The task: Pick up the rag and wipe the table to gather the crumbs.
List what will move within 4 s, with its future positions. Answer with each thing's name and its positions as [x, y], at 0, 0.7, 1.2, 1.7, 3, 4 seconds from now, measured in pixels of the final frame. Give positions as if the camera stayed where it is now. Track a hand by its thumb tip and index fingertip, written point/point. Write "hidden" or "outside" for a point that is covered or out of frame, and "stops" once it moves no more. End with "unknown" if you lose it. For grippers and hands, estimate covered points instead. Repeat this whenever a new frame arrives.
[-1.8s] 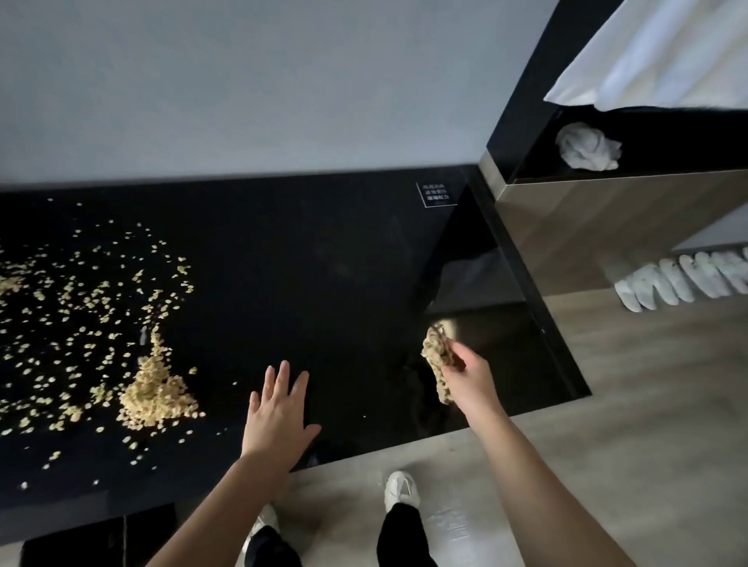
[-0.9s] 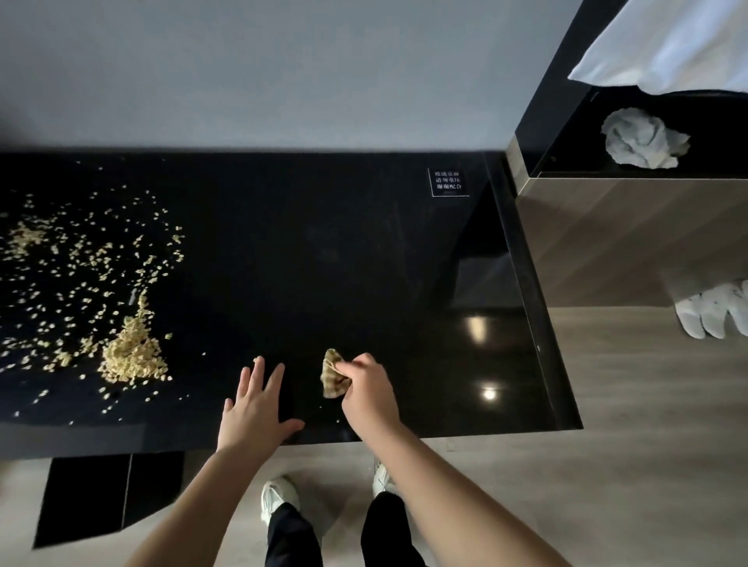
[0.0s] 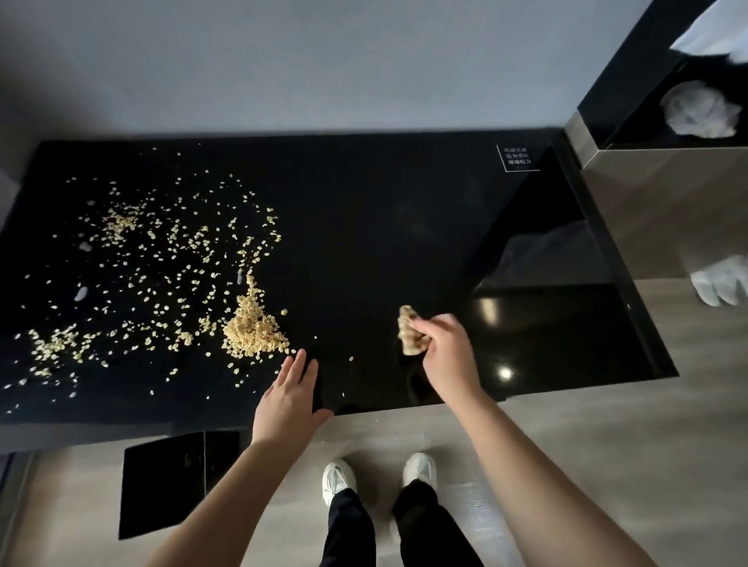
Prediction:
checkered beige rag: [411, 331] [333, 348] [358, 365] [321, 330] [262, 350] [298, 218]
pile of oat crumbs: [251, 327] [251, 327] [251, 327] [251, 327] [265, 325] [279, 346]
left hand: [333, 402]/[313, 350] [305, 401]/[288, 359] [222, 396]/[187, 338] [200, 386]/[175, 323] [202, 390]/[185, 326] [215, 276]/[185, 234]
right hand: [432, 343]/[414, 323] [349, 365]/[339, 334] [358, 393]/[363, 354] [324, 352]/[330, 321] [263, 371]/[274, 346] [306, 230]/[310, 208]

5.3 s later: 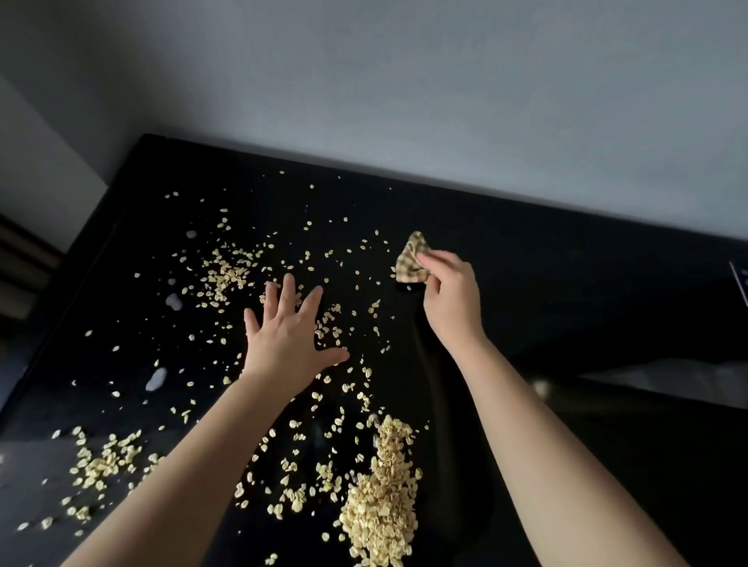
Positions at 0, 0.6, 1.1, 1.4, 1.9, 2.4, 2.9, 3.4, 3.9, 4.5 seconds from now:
checkered beige rag: [411, 260] [418, 242] [381, 193] [360, 297] [351, 185] [348, 245] [341, 268] [286, 221] [310, 290] [262, 160]
pile of oat crumbs: [381, 497] [381, 497] [381, 497] [341, 378] [326, 328] [320, 310] [325, 320] [316, 317] [318, 332] [320, 331]
left hand: [349, 347]/[315, 278] [338, 298]/[312, 241] [325, 280]/[298, 223] [324, 278]/[299, 229] [315, 253]/[279, 199] [308, 248]/[273, 189] [293, 257]/[257, 200] [279, 274]/[229, 206] [287, 306]/[230, 233] [244, 247]/[188, 189]
right hand: [435, 276]/[420, 254] [442, 259]/[429, 237] [404, 199]/[381, 185] [381, 288]/[353, 283] [371, 189]/[354, 174] [374, 240]/[347, 228] [364, 272]/[335, 248] [307, 223]/[284, 210] [331, 271]/[299, 272] [282, 168]/[262, 153]

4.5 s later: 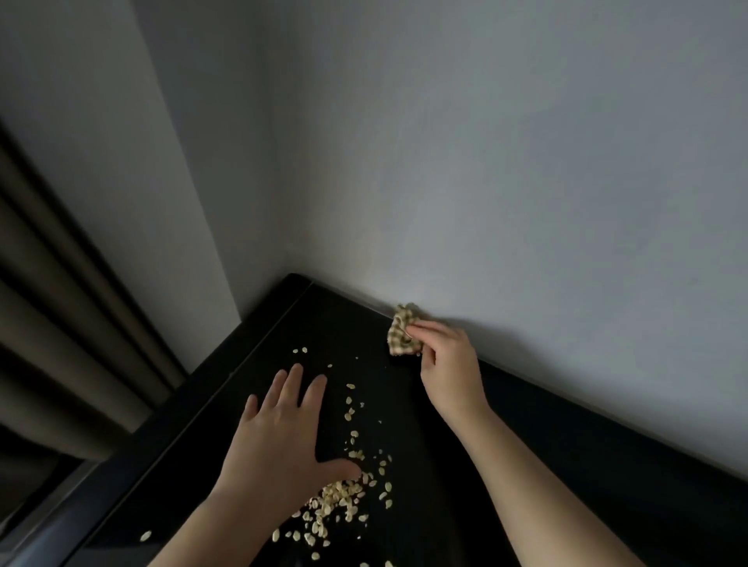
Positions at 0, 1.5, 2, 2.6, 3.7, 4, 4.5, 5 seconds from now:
checkered beige rag: [404, 332] [510, 547] [390, 454] [312, 343] [413, 505] [430, 566] outside outside
pile of oat crumbs: [339, 500] [339, 500] [339, 500] outside outside outside outside outside
left hand: [368, 457]/[323, 357] [457, 545]/[467, 541] [369, 427]/[381, 406] [298, 365]/[330, 320] [374, 510]/[427, 481] [395, 544]/[447, 526] outside outside
right hand: [423, 346]/[407, 324] outside/[540, 483] [457, 477]/[454, 437] [429, 427]/[443, 377] [485, 505]/[479, 439] outside/[539, 494] outside/[608, 552] outside

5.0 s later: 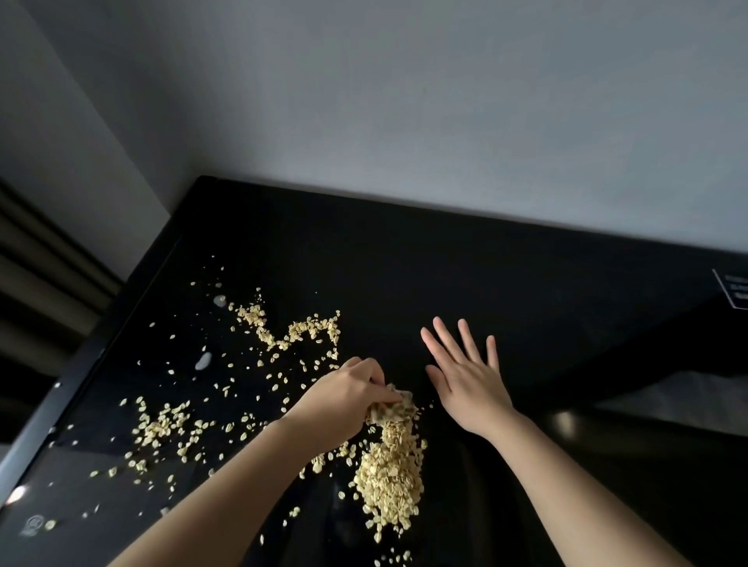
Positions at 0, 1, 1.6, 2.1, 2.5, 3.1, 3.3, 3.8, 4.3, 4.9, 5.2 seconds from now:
checkered beige rag: [392, 407] [385, 463] [324, 279] [348, 413] [302, 341] [208, 243] [230, 255] [290, 329] [319, 389] [220, 282] [253, 362]
pile of oat crumbs: [390, 468] [380, 495] [376, 490] [376, 494] [277, 400] [277, 400] [277, 400] [353, 475] [365, 486] [332, 457] [327, 459]
left hand: [362, 395]/[401, 387] [360, 437]/[402, 441] [298, 291]/[324, 264] [322, 419]/[352, 406] [271, 340]/[303, 322] [189, 256]/[204, 229] [208, 269]/[226, 239] [269, 338]/[295, 306] [293, 381]/[326, 364] [194, 299]/[222, 269] [218, 374]/[256, 346]
right hand: [429, 366]/[426, 326] [435, 411]/[432, 366] [381, 343]/[383, 311] [373, 372]/[373, 333] [347, 362]/[348, 326] [308, 300]/[313, 274] [309, 301]/[313, 274] [323, 327]/[329, 292] [351, 359]/[359, 321] [313, 308]/[317, 277] [287, 309]/[286, 276]

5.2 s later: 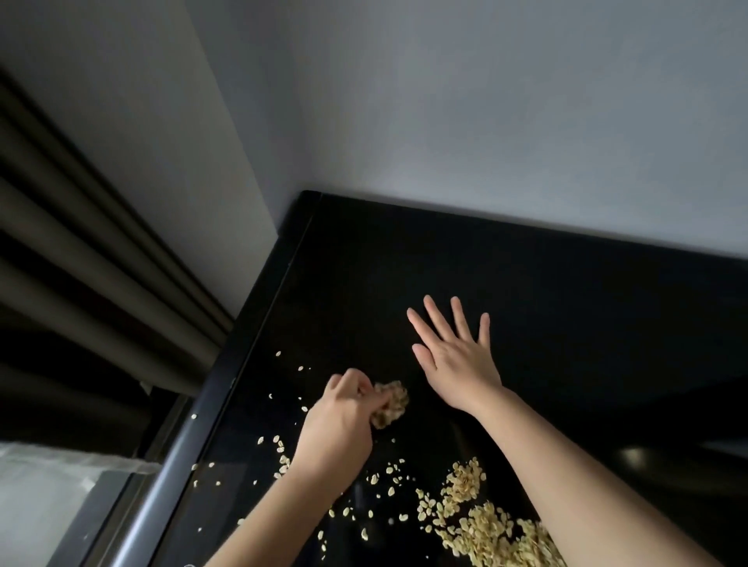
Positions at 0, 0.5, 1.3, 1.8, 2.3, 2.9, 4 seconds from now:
checkered beige rag: [389, 403] [282, 334] [304, 295] [407, 437] [265, 380] [335, 448] [273, 469]
pile of oat crumbs: [489, 528] [468, 517] [468, 517] [510, 552] [491, 540] [462, 527] [445, 517]
left hand: [353, 415]/[391, 386] [258, 360]/[278, 324] [286, 310]/[301, 281] [375, 433]/[413, 403] [232, 406]/[257, 365] [297, 466]/[331, 422] [243, 507]/[265, 457]
right hand: [417, 343]/[413, 306] [389, 361]/[381, 322] [390, 370]/[382, 334] [448, 392]/[438, 351] [410, 419]/[400, 380] [400, 413]/[390, 373] [398, 420]/[387, 377]

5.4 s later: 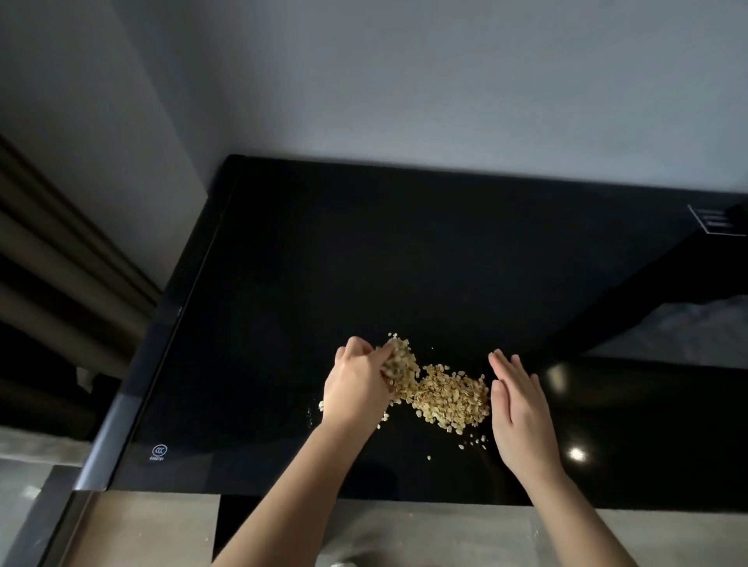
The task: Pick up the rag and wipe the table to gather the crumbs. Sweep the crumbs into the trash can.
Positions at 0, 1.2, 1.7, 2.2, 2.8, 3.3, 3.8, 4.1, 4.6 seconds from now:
checkered beige rag: [395, 361] [401, 352] [355, 384] [383, 347] [486, 357] [497, 393] [435, 366] [287, 466] [243, 544]
pile of oat crumbs: [438, 395] [430, 417] [426, 415] [434, 419] [451, 427] [453, 437] [437, 434] stops
left hand: [375, 370]/[388, 335] [369, 356]/[398, 333] [341, 404]/[342, 374] [359, 363]/[376, 329] [457, 351]/[495, 335] [471, 376]/[509, 376] [427, 374]/[436, 337] [280, 476]/[281, 435] [236, 560]/[240, 542]
right hand: [498, 379]/[491, 352] [512, 380]/[498, 355] [508, 380]/[495, 358] [512, 381]/[497, 358] [537, 391]/[533, 359] [547, 406]/[542, 371] [483, 387]/[465, 364] [320, 505]/[323, 454] outside/[261, 542]

